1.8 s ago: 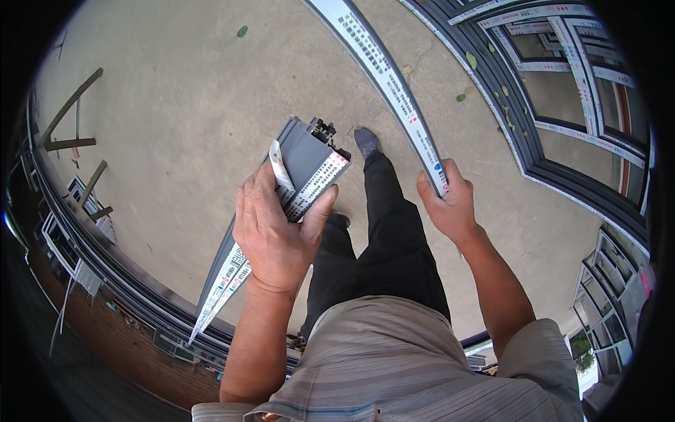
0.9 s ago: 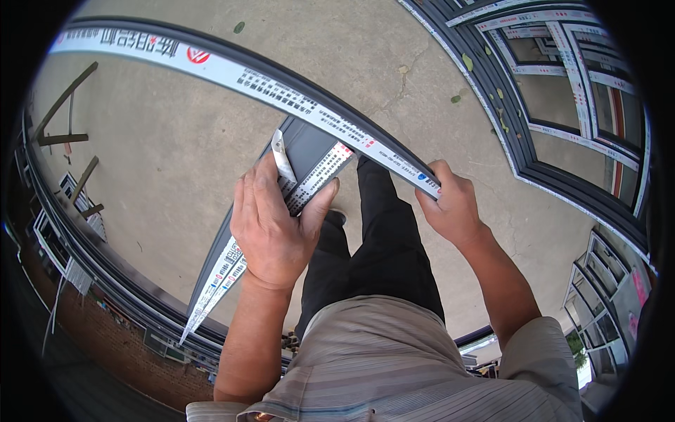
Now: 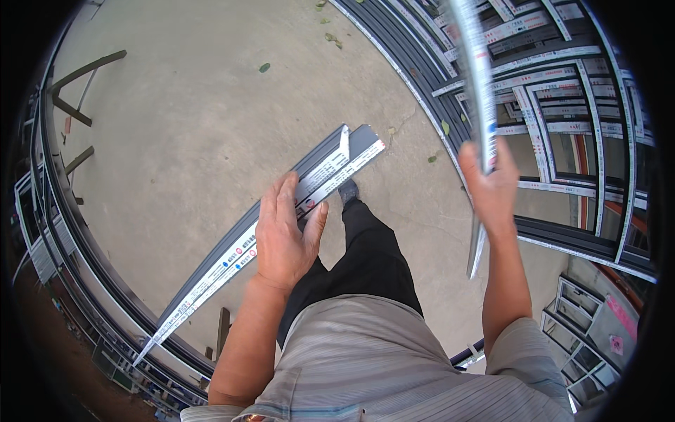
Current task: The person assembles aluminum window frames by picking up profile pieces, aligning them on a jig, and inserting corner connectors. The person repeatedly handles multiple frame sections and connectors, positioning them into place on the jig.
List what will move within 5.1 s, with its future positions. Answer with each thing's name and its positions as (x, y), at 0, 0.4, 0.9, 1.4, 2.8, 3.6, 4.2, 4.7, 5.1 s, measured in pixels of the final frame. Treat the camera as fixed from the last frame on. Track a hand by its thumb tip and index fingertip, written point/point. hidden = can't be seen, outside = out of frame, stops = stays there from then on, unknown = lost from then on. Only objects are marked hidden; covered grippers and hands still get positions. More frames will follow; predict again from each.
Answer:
narrow aluminum profile strip with printed film: (485, 127) (578, 127) (181, 269) (192, 254) (203, 268) (206, 270) (208, 265) (230, 242) (238, 233)
left hand: (324, 205)/(294, 174) (261, 259)/(232, 233) (187, 274)/(150, 261) (181, 281)/(174, 275) (200, 282)/(200, 276) (215, 294)/(199, 278) (210, 299)/(191, 279) (237, 275)/(219, 249) (230, 281)/(211, 257)

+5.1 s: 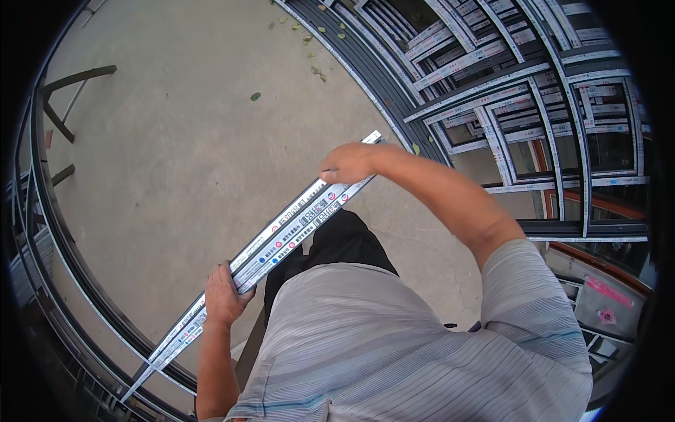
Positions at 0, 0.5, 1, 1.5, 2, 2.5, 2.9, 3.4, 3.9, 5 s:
narrow aluminum profile strip with printed film: (264, 236) (275, 228) (279, 219) (272, 227) (280, 218) (285, 214) (288, 212) (289, 214) (289, 213) (213, 283)
left hand: (250, 288)/(230, 265) (251, 288)/(228, 262) (303, 242)/(277, 218) (302, 242)/(277, 218) (300, 239)/(276, 217) (297, 242)/(271, 219) (294, 245)/(268, 219) (292, 252)/(268, 222) (294, 254)/(267, 222) (214, 322)/(186, 311)
right hand: (323, 180)/(329, 179) (354, 165)/(354, 160) (354, 165)/(354, 159) (358, 164)/(355, 156) (335, 213)/(325, 188) (312, 207)/(307, 199) (310, 211)/(307, 203) (308, 213)/(304, 204) (307, 214)/(304, 205) (374, 176)/(347, 141)

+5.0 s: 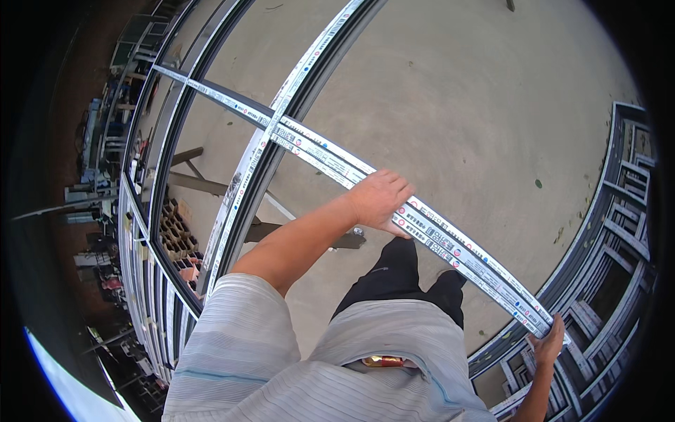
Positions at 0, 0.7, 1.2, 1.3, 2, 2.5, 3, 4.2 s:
narrow aluminum profile strip with printed film: (432, 215) (429, 211) (405, 192) (404, 190) (414, 187) (423, 199) (480, 250) (480, 250)
large aluminum window frame with crossbars: (271, 126) (257, 125) (258, 128) (259, 126) (254, 129) (249, 130) (273, 135) (273, 135)
left hand: (407, 235)/(409, 192) (405, 231)/(407, 191) (389, 218)/(388, 181) (391, 218)/(389, 181) (394, 214)/(391, 177) (391, 215)/(390, 175) (426, 259)/(429, 223) (490, 412)/(491, 399)
right hand: (534, 339)/(558, 316) (536, 338)/(560, 318) (502, 305)/(526, 283) (499, 302)/(523, 279) (500, 296)/(524, 275) (496, 294)/(518, 279) (474, 303)/(498, 289) (427, 368)/(422, 364)

